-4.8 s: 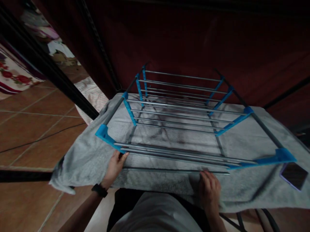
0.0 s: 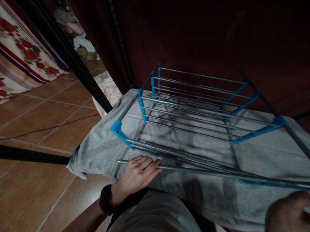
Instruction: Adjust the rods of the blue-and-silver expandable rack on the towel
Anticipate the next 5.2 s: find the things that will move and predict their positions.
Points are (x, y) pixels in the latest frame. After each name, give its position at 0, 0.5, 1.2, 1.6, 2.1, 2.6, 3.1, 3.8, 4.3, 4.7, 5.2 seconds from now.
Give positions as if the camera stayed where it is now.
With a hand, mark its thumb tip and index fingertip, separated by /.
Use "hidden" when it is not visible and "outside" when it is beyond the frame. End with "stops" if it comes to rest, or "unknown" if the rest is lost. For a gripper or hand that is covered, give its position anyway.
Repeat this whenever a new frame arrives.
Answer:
silver metal rod: (216, 173) (200, 159) (203, 157) (203, 156) (203, 159) (200, 158) (199, 158) (198, 156) stops
left hand: (159, 170)/(161, 162) (161, 152)/(162, 145) (117, 131)/(108, 119) (115, 122)/(123, 116) (115, 122)/(124, 120) (124, 140)/(112, 125) (126, 130)/(123, 117) (121, 129)/(120, 118) (122, 131)/(110, 114) (123, 140)/(120, 134) (132, 140)/(138, 133)

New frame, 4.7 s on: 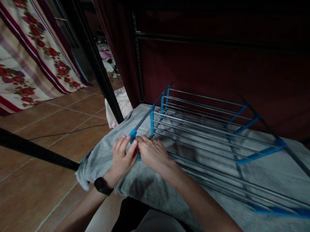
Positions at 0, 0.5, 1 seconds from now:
left hand: (135, 150)/(137, 144) (144, 150)/(151, 144) (146, 148)/(155, 143)
right hand: (140, 145)/(136, 144) (149, 146)/(147, 147) (163, 154)/(160, 149)

